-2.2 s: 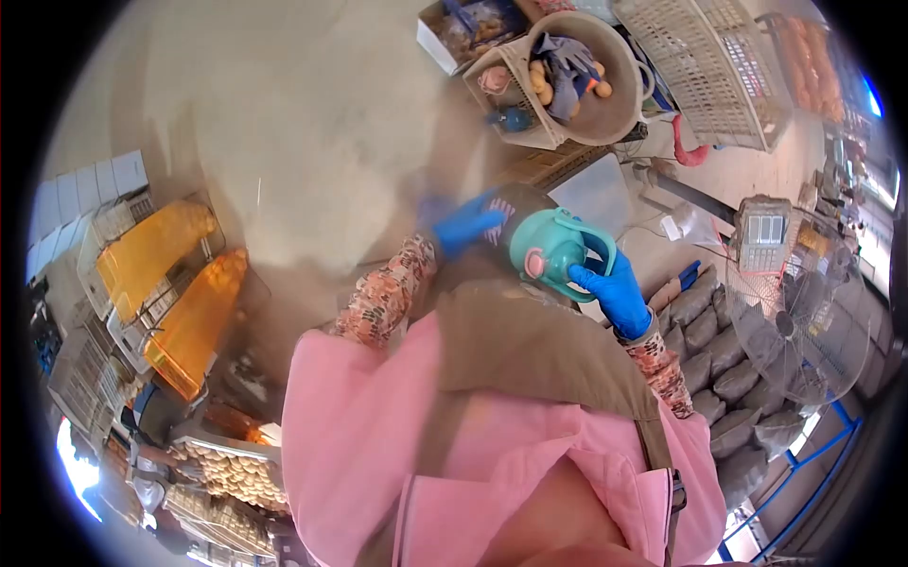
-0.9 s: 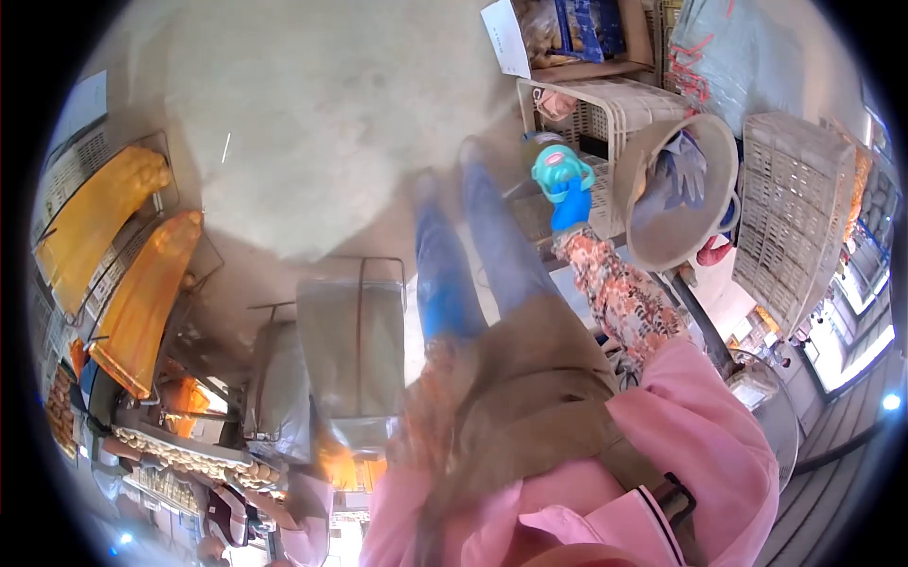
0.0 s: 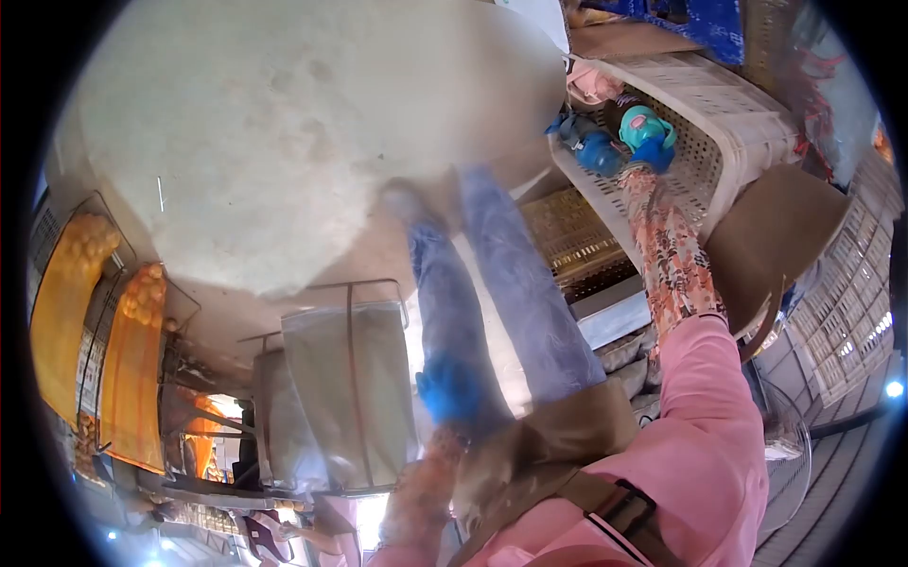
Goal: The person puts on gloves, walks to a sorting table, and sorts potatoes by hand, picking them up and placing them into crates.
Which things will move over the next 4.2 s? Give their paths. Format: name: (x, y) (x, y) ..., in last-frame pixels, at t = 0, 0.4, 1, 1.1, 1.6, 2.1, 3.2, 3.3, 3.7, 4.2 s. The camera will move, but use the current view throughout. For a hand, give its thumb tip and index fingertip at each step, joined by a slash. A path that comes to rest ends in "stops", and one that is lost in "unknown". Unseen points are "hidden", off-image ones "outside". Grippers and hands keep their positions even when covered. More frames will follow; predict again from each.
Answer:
water bottle with teal lid: (640, 126) (629, 108) hidden hidden hidden hidden hidden hidden hidden hidden
grey and blue work glove: (787, 245) (787, 245) (787, 245) (787, 245) (742, 189) hidden (244, 564) outside (239, 538) (254, 557)
grey and blue work glove: (745, 283) (745, 283) (745, 283) (745, 283) (697, 224) hidden (182, 522) (194, 557) (208, 519) (249, 540)
left hand: (468, 374)/(458, 362) (462, 380)/(457, 368) (440, 363)/(424, 358) (434, 385)/(419, 381) (397, 503)/(393, 497) (387, 461)/(380, 454) outside/(225, 554) outside/(234, 555) (241, 543)/(253, 541) (250, 560)/(254, 549)
right hand: (662, 129)/(665, 139) (635, 104)/(637, 106) (431, 333)/(422, 316) (484, 414)/(477, 398) (752, 190)/(754, 181) (795, 315)/(806, 248) (187, 546)/(186, 531) outside/(202, 564) (199, 531)/(214, 535) (250, 560)/(246, 550)

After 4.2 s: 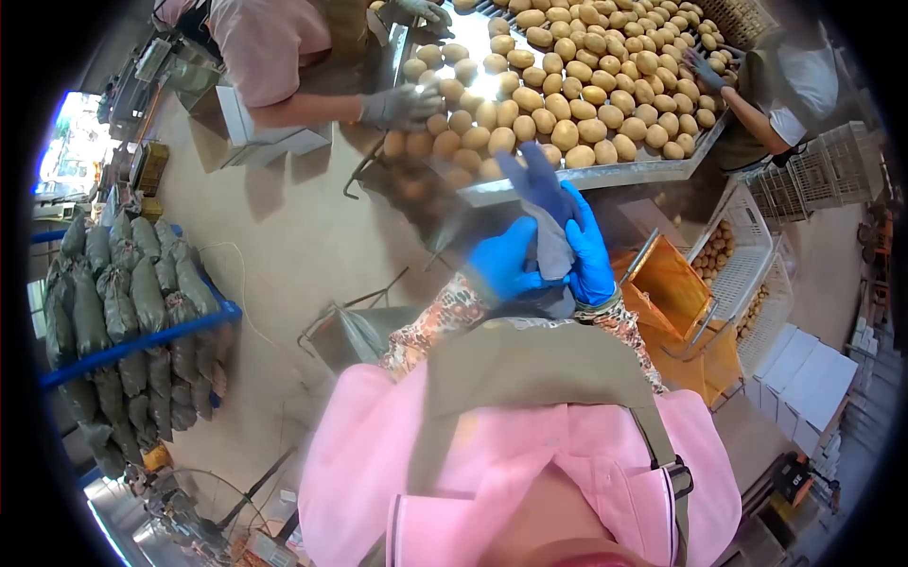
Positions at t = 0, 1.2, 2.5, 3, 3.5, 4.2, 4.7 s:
grey and blue work glove: (539, 291) (502, 147) (495, 159) (487, 138) (421, 167) (432, 135) (394, 150)
grey and blue work glove: (542, 206) (521, 185) (512, 172) (517, 158) (511, 197) (486, 212) (480, 214)
left hand: (555, 278)/(538, 220) (508, 140)/(494, 107) (436, 131)/(425, 123) (484, 147)/(469, 143) (445, 163)/(451, 163) (428, 106)/(432, 98) (410, 123)/(404, 114)
right hand: (566, 221)/(566, 183) (518, 152)/(511, 143) (479, 150)/(477, 146) (466, 138)/(463, 144) (463, 176)/(474, 173) (441, 182)/(448, 184) (446, 186)/(456, 185)

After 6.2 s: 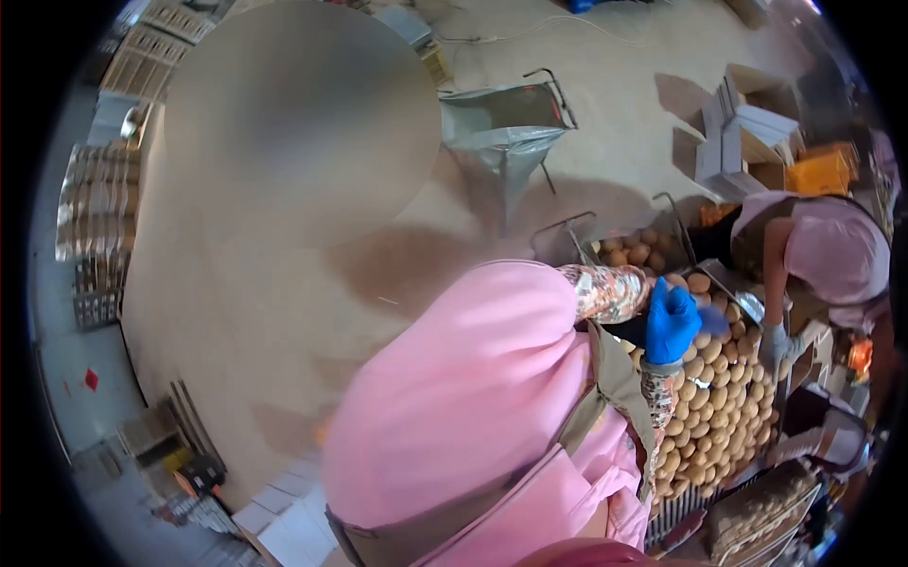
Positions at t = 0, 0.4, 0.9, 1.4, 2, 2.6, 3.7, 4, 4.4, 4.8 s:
grey and blue work glove: (698, 315) (683, 260) hidden hidden hidden hidden hidden hidden hidden hidden
grey and blue work glove: (629, 333) (617, 319) (671, 378) (663, 435) (656, 444) (642, 420) (601, 261) (597, 286) (602, 289) hidden
left hand: (715, 266)/(715, 252) (704, 230)/(714, 233) (705, 348)/(709, 345) (687, 428)/(687, 432) (677, 407)/(694, 417) (647, 410)/(649, 401) (568, 318)/(593, 324) (526, 315)/(556, 326) (533, 309)/(560, 324) (599, 326)/(627, 329)
right hand: (660, 281)/(662, 307) (649, 299)/(648, 302) (711, 393)/(700, 388) (659, 448)/(661, 432) (649, 461)/(658, 451) (645, 432)/(655, 431) (628, 258)/(628, 234) (627, 302)/(640, 265) (641, 302)/(648, 263) (682, 274)/(702, 288)

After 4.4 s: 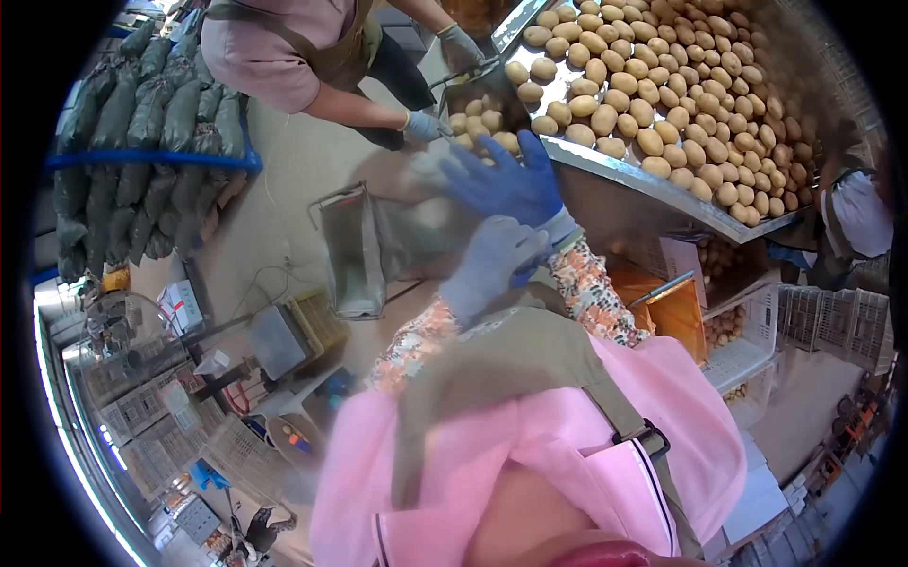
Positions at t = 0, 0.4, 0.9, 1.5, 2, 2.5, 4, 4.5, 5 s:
green sack on a wire stand: (372, 251) (372, 251) (372, 251) (372, 251) (372, 251) (372, 251) (488, 134) (479, 131) (470, 154)
left hand: (531, 265)/(548, 239) (556, 190)/(559, 158) (420, 314)/(412, 307) (385, 374)/(384, 369) (414, 336)/(414, 326) (419, 347)/(418, 343) (509, 210)/(521, 195) (523, 193)/(523, 175) (537, 203)/(531, 205)
right hand: (531, 139)/(485, 133) (506, 80)/(521, 56) (513, 106)/(507, 89) (526, 107)/(529, 79) (520, 106)/(528, 79) (525, 101)/(525, 84) (519, 102)/(528, 82) (586, 162)/(576, 139) (644, 155)/(639, 129)

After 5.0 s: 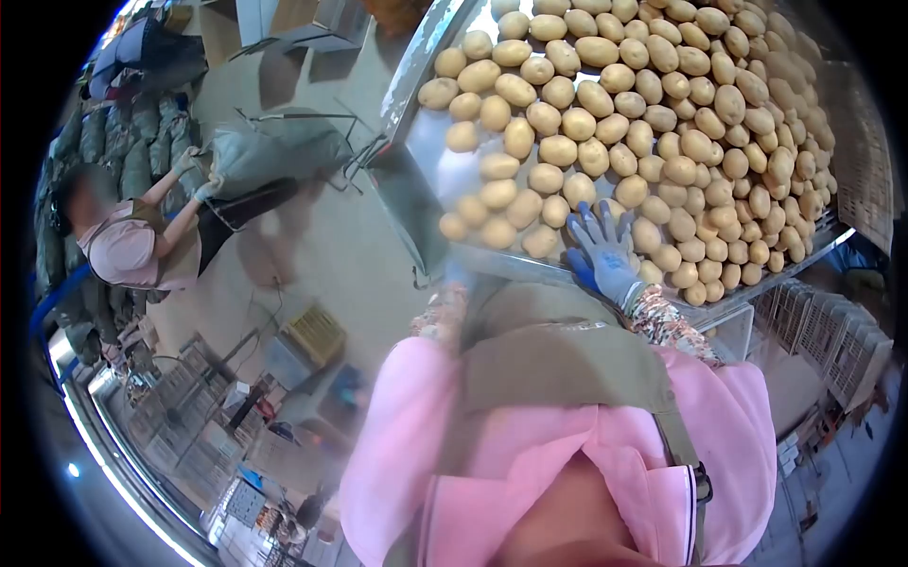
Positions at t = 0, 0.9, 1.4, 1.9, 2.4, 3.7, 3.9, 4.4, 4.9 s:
green sack on a wire stand: (404, 210) (391, 180) (391, 180) (391, 180) (391, 180) (391, 180) (391, 180) (391, 180) (414, 193)
left hand: (474, 264)/(471, 262) (428, 214)/(411, 192) (481, 197)/(476, 168) (499, 145)/(490, 109) (469, 205)/(458, 175) (466, 222)/(438, 186) (502, 198)/(492, 162) (435, 248)/(429, 222) (451, 272)/(446, 248)
right hand: (573, 257)/(574, 218) (525, 251)/(509, 235) (502, 258)/(493, 250) (511, 241)/(511, 231) (593, 214)/(587, 205) (601, 264)/(604, 234) (534, 260)/(524, 238) (626, 268)/(642, 243) (623, 260)/(640, 237)

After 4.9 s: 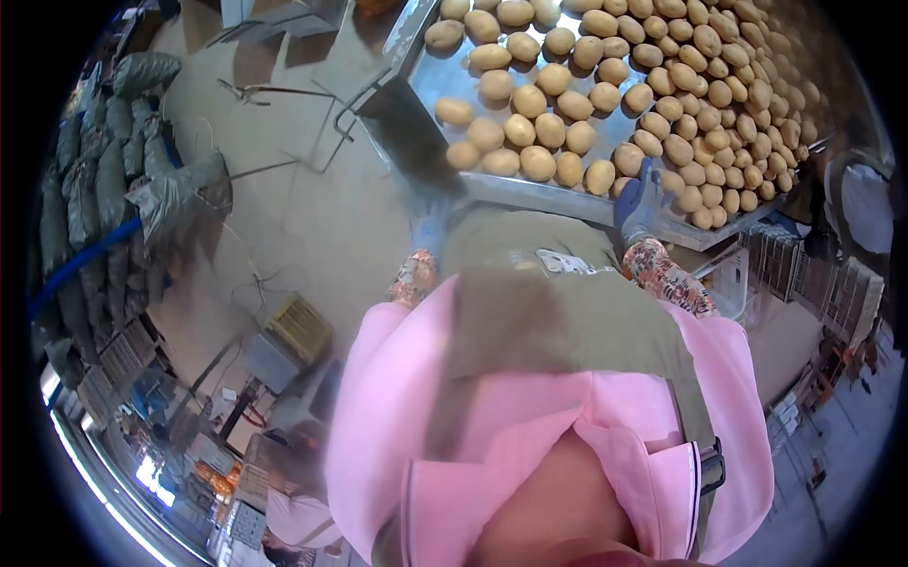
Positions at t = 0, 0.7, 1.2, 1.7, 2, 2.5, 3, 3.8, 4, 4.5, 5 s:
large round potato: hidden hidden hidden hidden (564, 121) (591, 141) (584, 146) (586, 138) (585, 138) (591, 138) (593, 143)
left hand: (452, 222)/(445, 199) (436, 228)/(444, 207) (446, 178)/(430, 154) (478, 161)/(466, 133) (552, 129)/(524, 101) (593, 169)/(595, 111) (587, 171)/(580, 119) (591, 162)/(582, 109) (586, 161)/(582, 106) (586, 164)/(588, 108) (586, 162)/(596, 111)
right hand: (633, 182)/(646, 160) (633, 180)/(647, 159) (629, 174)/(646, 157) (619, 143)/(621, 125) (584, 133)/(588, 106) (614, 142)/(592, 134) (615, 139)/(592, 135) (615, 142)/(593, 133) (613, 146)/(593, 133) (613, 154)/(603, 126) (583, 162)/(596, 119)

